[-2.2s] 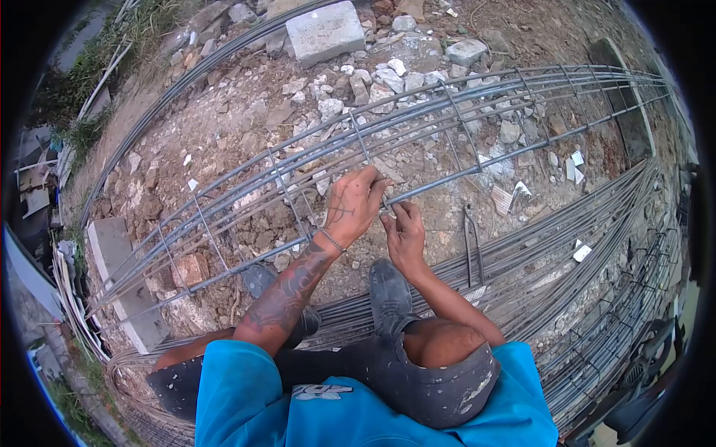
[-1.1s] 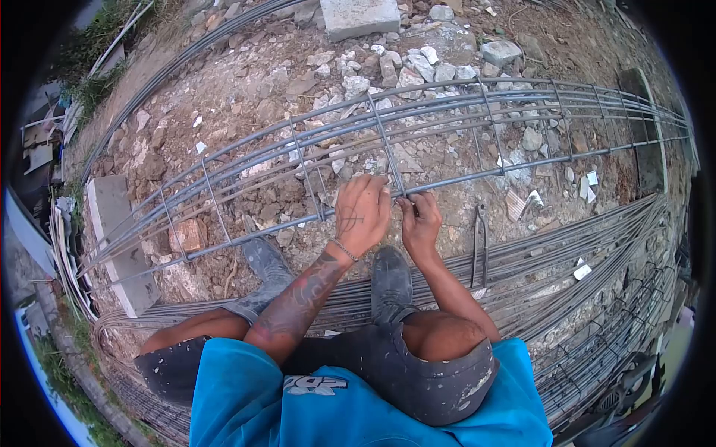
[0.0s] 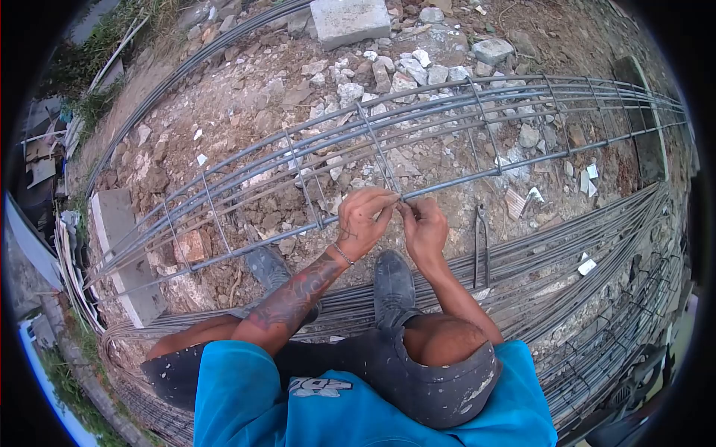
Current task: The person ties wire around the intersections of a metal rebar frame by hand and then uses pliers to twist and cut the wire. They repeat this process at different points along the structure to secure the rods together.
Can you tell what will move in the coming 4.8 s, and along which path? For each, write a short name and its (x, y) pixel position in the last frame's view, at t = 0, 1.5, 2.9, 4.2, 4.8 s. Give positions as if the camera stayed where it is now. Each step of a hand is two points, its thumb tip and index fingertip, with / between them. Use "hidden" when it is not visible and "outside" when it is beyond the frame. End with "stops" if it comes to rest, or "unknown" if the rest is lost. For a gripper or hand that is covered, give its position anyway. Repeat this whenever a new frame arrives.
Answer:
long metal pliers: (481, 242) (481, 242) (485, 237) (424, 245) (426, 224)
thin tie wire: (399, 201) (398, 202) (399, 223) (404, 208) (397, 201)
left hand: (392, 205)/(394, 196) (390, 212)/(397, 200) (400, 186)/(386, 168) (394, 219)/(397, 223) (427, 188)/(441, 212)
right hand: (404, 207)/(410, 206) (405, 198)/(404, 207) (481, 258)/(492, 258) (427, 267)/(437, 274) (433, 267)/(444, 257)

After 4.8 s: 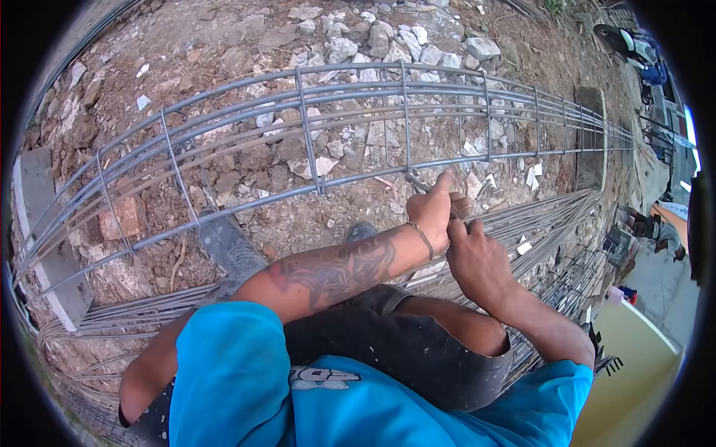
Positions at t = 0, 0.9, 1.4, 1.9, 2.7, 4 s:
long metal pliers: (441, 203) (437, 202) (429, 195) (441, 203) (447, 226) (442, 224)
thin tie wire: (409, 175) (422, 166) (427, 160) (436, 159) (411, 175) (441, 172)
left hand: (445, 169)/(453, 193) (416, 146)/(397, 161) (416, 142)/(388, 165) (467, 213)/(458, 208) (444, 177)/(446, 199) (442, 191)/(440, 200)
right hand: (454, 246)/(462, 237) (462, 229)/(467, 224) (452, 214)/(456, 205) (465, 233)/(472, 226) (446, 266)/(469, 242) (443, 254)/(460, 236)

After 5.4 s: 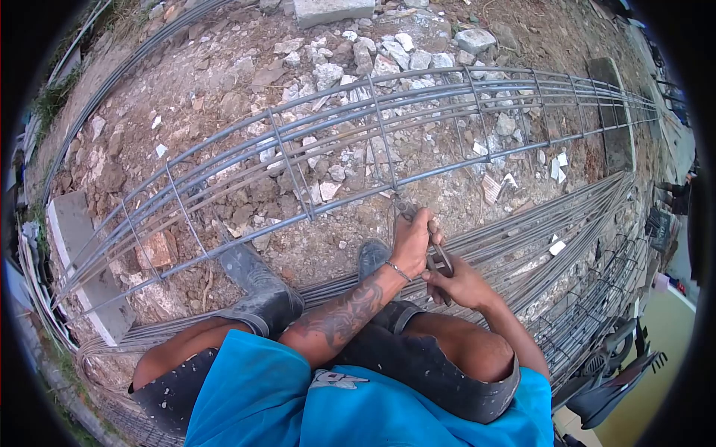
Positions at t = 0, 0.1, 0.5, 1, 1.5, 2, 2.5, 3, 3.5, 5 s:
long metal pliers: (432, 242) (427, 230) (432, 235) (430, 247) (448, 256) (439, 230) (460, 221) (457, 206) (468, 224) (468, 224)
thin tie wire: hidden hidden hidden hidden hidden hidden (445, 212) (453, 212) (469, 193) (481, 205)
left hand: (433, 213)/(435, 216) (433, 206)/(435, 214) (436, 200)/(435, 220) (426, 203)/(426, 218) (486, 209)/(472, 204) (377, 102)/(365, 74) (460, 223)/(445, 212) (471, 198)/(466, 206) (471, 195)/(468, 199) (458, 236)/(440, 240)
right hand: (430, 269)/(432, 272) (428, 275)/(441, 265) (431, 282)/(447, 262) (428, 288)/(438, 277) (444, 258)/(445, 259) (441, 253)/(442, 258) (463, 246)/(463, 243) (458, 230)/(465, 226) (485, 187)/(479, 182) (524, 168)/(518, 169)

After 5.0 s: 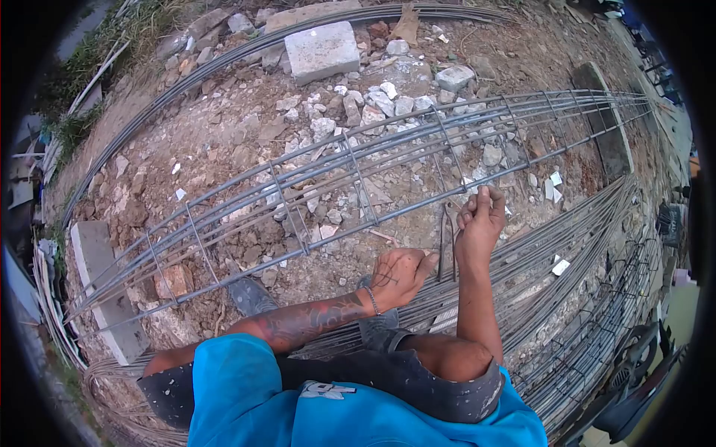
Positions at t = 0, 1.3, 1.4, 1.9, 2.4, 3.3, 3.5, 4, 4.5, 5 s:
thin tie wire: (450, 229) (436, 250) (436, 252) (404, 207) (310, 124) (357, 138) (376, 183) (361, 129) (355, 131) (346, 130)
left hand: (431, 260)/(417, 265) (347, 136)/(343, 134) (347, 136)/(343, 135) (411, 213)/(401, 214) (315, 121)/(308, 124) (357, 155)/(355, 161) (395, 192)/(384, 191) (337, 119)/(331, 122) (351, 128)/(347, 134) (344, 120)/(342, 122)
right hand: (486, 188)/(482, 190) (437, 192)/(434, 191) (437, 195)/(434, 197) (409, 139)/(397, 143) (350, 138)/(381, 91) (373, 110)/(380, 103) (373, 152)/(371, 147) (398, 147)/(396, 151) (367, 142)/(367, 141) (346, 146)/(358, 143)

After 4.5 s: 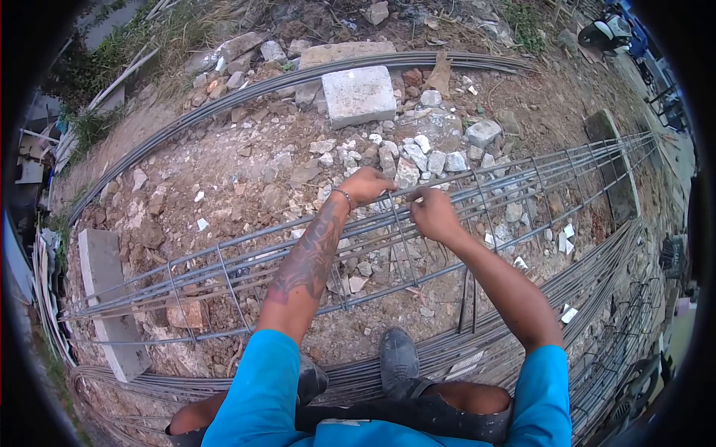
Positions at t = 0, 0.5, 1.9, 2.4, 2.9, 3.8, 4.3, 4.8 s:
thin tie wire: (401, 191) (393, 190) (386, 194) (387, 196) (386, 195) (390, 195) (388, 186) (386, 178)
left hand: (396, 187)/(390, 192) (392, 180)/(388, 180) (383, 202)/(377, 196) (389, 201)/(371, 198) (384, 193)/(386, 201) (385, 194)/(385, 192) (382, 201)/(387, 193) (389, 183)/(384, 189)
right hand: (413, 205)/(413, 203) (393, 207)/(404, 204) (393, 203)/(396, 205) (392, 202)/(398, 205) (390, 198)/(401, 203) (410, 210)/(401, 211) (382, 174)/(387, 176) (381, 175)/(392, 171)

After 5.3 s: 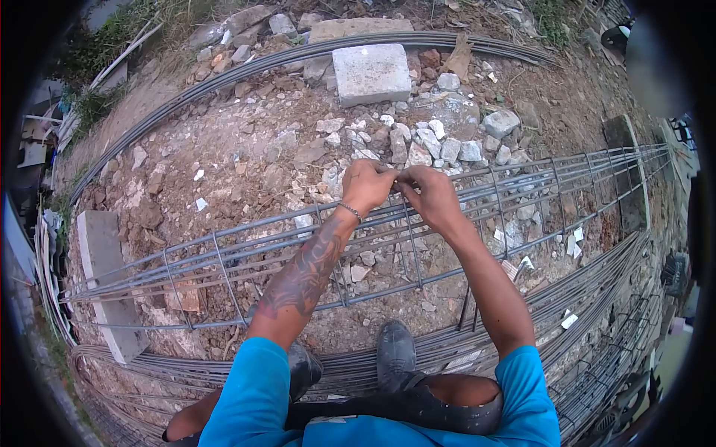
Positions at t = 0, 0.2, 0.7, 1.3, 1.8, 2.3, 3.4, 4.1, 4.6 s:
long metal pliers: (469, 304) (469, 304) (469, 304) (469, 304) (469, 304) (469, 304) (469, 304) (505, 305) (432, 187)
right hand: (404, 186)/(405, 180) (404, 185)/(405, 179) (507, 250)/(517, 246) (396, 199)/(405, 186) (392, 195)/(402, 184) (399, 197)/(404, 178) (530, 230)/(540, 225) (516, 318)/(506, 323) (441, 173)/(447, 189)

